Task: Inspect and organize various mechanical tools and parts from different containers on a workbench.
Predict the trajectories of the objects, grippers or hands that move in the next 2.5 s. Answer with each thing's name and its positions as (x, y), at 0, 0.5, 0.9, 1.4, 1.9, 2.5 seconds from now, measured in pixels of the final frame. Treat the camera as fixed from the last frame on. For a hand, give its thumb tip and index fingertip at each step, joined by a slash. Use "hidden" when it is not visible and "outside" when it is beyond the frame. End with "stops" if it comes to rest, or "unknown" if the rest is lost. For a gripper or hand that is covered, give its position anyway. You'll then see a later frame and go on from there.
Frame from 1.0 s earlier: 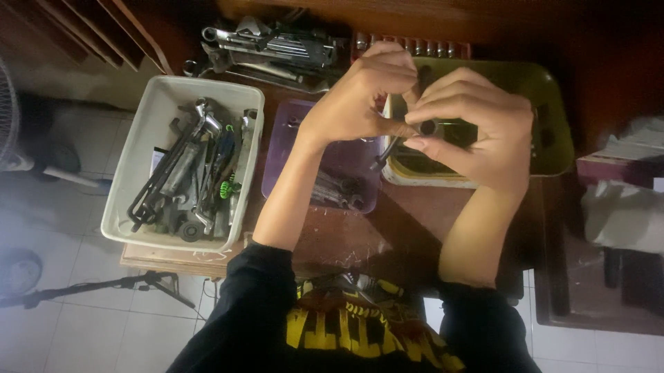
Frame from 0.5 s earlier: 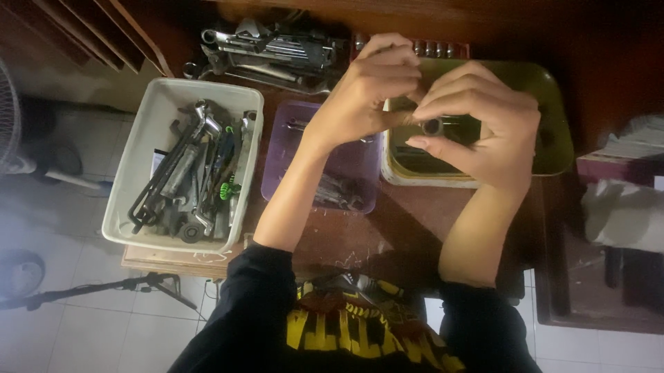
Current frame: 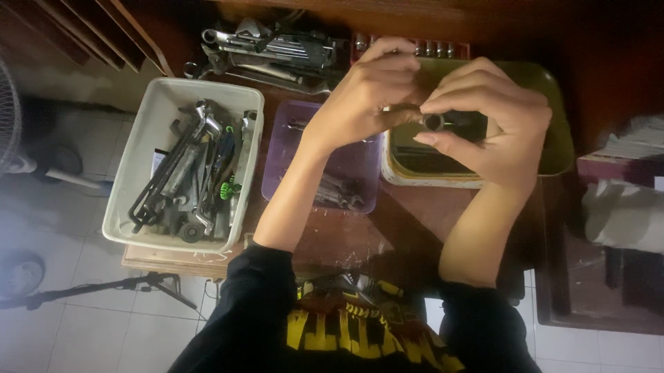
dark Y-shaped socket wrench: (423, 117) (421, 101) (390, 51) (424, 97) (428, 118) (425, 130)
left hand: (420, 124)/(416, 101) (422, 106)/(420, 97) (386, 38)/(390, 39) (413, 79)/(405, 17) (421, 131)/(427, 107) (416, 137)/(434, 115)
right hand: (413, 134)/(431, 103) (441, 116)/(460, 73) (425, 111)/(434, 84) (465, 85)/(474, 72) (429, 131)/(437, 103) (411, 147)/(433, 120)

